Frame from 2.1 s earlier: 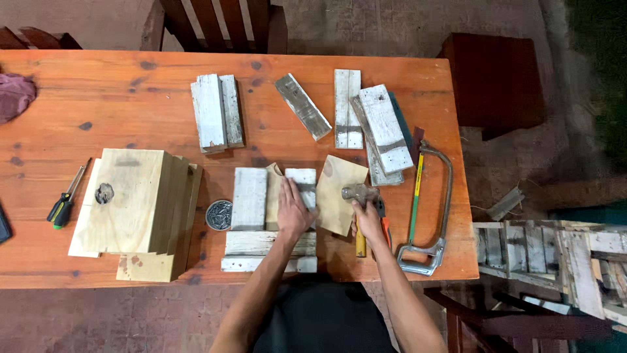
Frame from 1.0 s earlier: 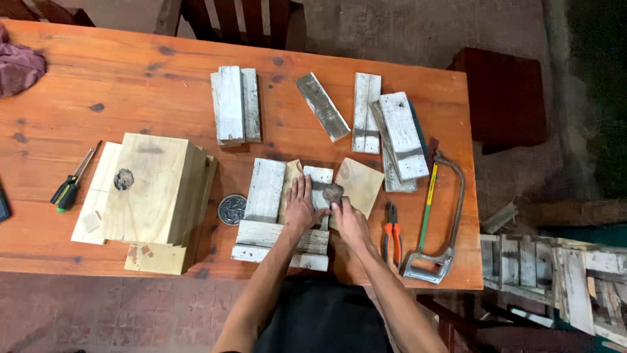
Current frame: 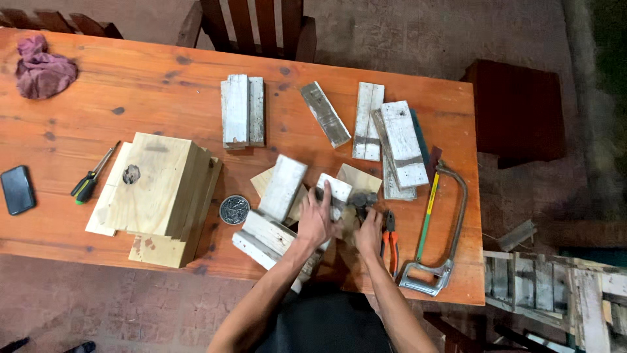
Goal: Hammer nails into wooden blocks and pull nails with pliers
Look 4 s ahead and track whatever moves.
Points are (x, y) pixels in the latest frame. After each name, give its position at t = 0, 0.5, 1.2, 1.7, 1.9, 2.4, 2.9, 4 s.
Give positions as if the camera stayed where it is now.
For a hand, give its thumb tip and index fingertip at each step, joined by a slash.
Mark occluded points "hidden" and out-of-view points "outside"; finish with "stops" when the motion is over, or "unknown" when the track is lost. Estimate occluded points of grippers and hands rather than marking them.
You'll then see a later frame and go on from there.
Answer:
orange-handled pliers: (391, 239) (391, 237) (387, 236) (323, 196) (310, 190) (310, 185) (305, 188) (304, 191)
nailed-together white planks: (291, 222) (304, 208) (300, 191) (287, 186) (285, 186) (277, 185) (278, 188) (309, 201)
left hand: (340, 223)/(323, 182) (308, 205)/(300, 157) (284, 167)/(285, 165) (262, 150)/(268, 154) (258, 157)/(264, 158) (253, 157)/(258, 157) (242, 166)/(236, 165) (257, 164)/(283, 168)
right hand: (357, 220)/(367, 208) (387, 233)/(398, 235) (376, 245)/(385, 246) (310, 216)/(319, 205) (295, 214)/(309, 208) (301, 209)/(311, 198) (301, 213)/(305, 202) (297, 219)/(305, 202)

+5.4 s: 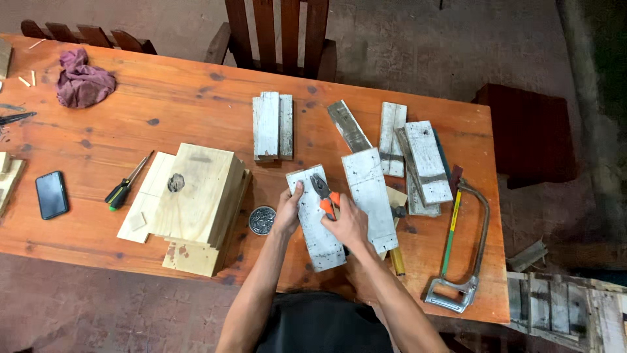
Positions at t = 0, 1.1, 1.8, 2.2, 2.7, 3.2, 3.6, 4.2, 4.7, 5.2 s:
orange-handled pliers: (329, 202) (355, 220) (343, 221) (308, 234) (319, 237) (325, 229) (322, 227) (303, 229) (285, 232) (292, 223)
nailed-together white planks: (343, 214) (349, 261) (341, 251) stops
left hand: (304, 176)/(312, 187) (325, 199)/(324, 203) (320, 200)/(321, 199) (294, 216)/(295, 220) (261, 213)/(263, 215) (326, 244)/(310, 234) (320, 242)/(311, 237) (288, 218)/(288, 212) (272, 220)/(273, 222) (258, 208)/(254, 206)
right hand: (323, 218)/(337, 208) (354, 241)/(364, 229) (341, 234)/(337, 226) (301, 249)/(301, 235) (301, 260)/(316, 246) (320, 247)/(330, 222) (312, 244)/(333, 222) (304, 242)/(304, 239) (281, 246)/(289, 234) (290, 231)/(294, 231)

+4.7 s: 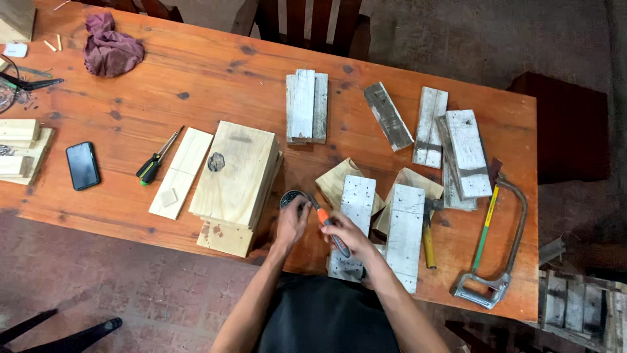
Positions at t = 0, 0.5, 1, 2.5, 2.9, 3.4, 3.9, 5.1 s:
orange-handled pliers: (323, 217) (333, 209) (352, 221) (361, 185) (361, 204) (338, 224) (413, 229) (428, 187)
left hand: (310, 204)/(311, 205) (293, 190)/(288, 187) (291, 173)/(290, 172) (358, 210)/(339, 208) (350, 204)/(333, 200) (311, 203)/(313, 203) (348, 209)/(347, 202) (412, 243)/(391, 218)
right hand: (321, 231)/(326, 218) (332, 217)/(334, 217) (352, 234)/(353, 231) (360, 209)/(364, 186) (359, 230)/(358, 212) (338, 239)/(334, 230) (398, 251)/(408, 231) (424, 214)/(419, 204)

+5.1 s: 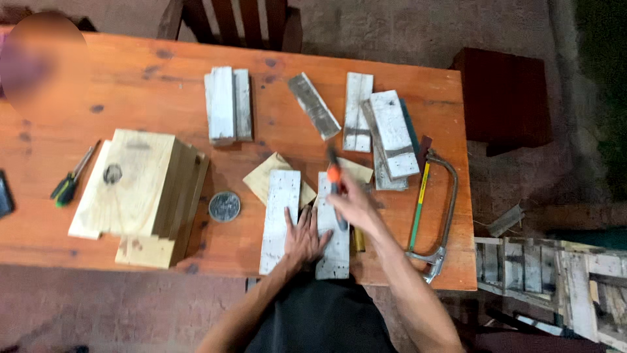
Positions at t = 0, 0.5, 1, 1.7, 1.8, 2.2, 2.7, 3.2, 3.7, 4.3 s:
orange-handled pliers: (334, 175) (320, 206) (325, 220) (359, 213) (359, 214) (356, 213) (351, 214) (335, 213) (329, 219) (360, 196)
left hand: (335, 233)/(317, 210) (298, 195)/(294, 185) (235, 204)/(234, 205) (340, 228)/(319, 201) (346, 228)/(321, 201) (353, 228)/(319, 199) (350, 229)/(316, 200) (317, 202)/(315, 194) (237, 207)/(238, 206) (334, 214)/(327, 196)
right hand: (329, 202)/(330, 193) (322, 230)/(317, 211) (322, 234)/(328, 218) (361, 237)/(363, 219) (360, 238)/(360, 220) (360, 240)/(359, 220) (351, 240)/(353, 219) (334, 235)/(334, 210) (330, 242)/(326, 226) (361, 220)/(362, 201)

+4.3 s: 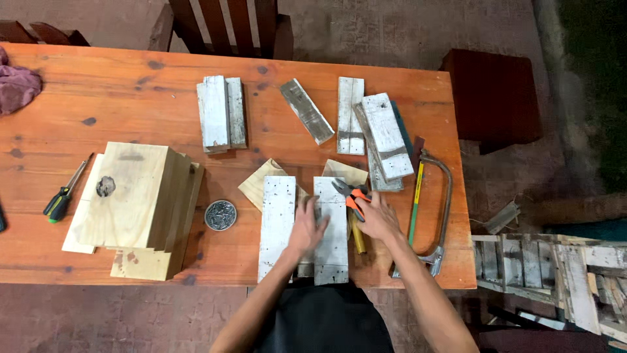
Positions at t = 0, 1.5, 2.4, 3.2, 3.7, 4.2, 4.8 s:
orange-handled pliers: (355, 198) (304, 229) (343, 231) (337, 214) (313, 218) (302, 224) (304, 217)
left hand: (329, 217)/(321, 199) (286, 207)/(288, 207) (280, 220)/(286, 210) (319, 224)/(316, 223) (332, 230)/(315, 218) (303, 244)/(292, 218) (304, 224)/(298, 207)
right hand: (357, 222)/(356, 203) (303, 250)/(301, 234) (337, 255)/(343, 244) (350, 236)/(342, 220) (321, 244)/(317, 235) (339, 237)/(348, 229) (340, 234)/(347, 224)

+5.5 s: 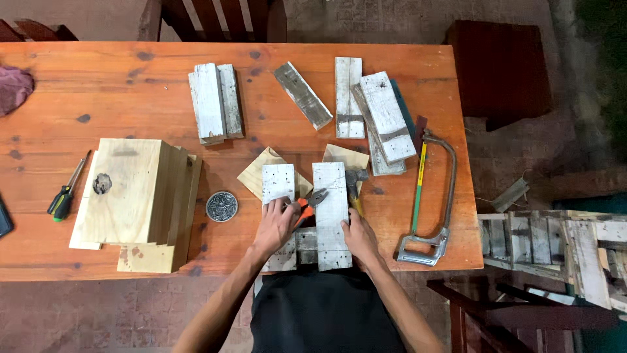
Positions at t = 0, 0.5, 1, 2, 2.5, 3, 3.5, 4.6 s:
orange-handled pliers: (305, 207) (307, 205) (308, 205) (309, 204) (311, 201) (280, 203) (212, 226) (236, 220)
left hand: (298, 218)/(296, 202) (308, 224)/(302, 209) (309, 221)/(300, 196) (305, 227)/(296, 206) (307, 216)/(296, 203) (283, 230)/(275, 219) (224, 236)/(217, 231) (230, 234)/(224, 224)
right hand: (343, 222)/(349, 211) (343, 222)/(349, 210) (339, 204)/(346, 198) (339, 210)/(337, 185) (339, 210)/(336, 183) (339, 213)/(336, 185) (334, 207)/(334, 186) (251, 248)/(253, 235)

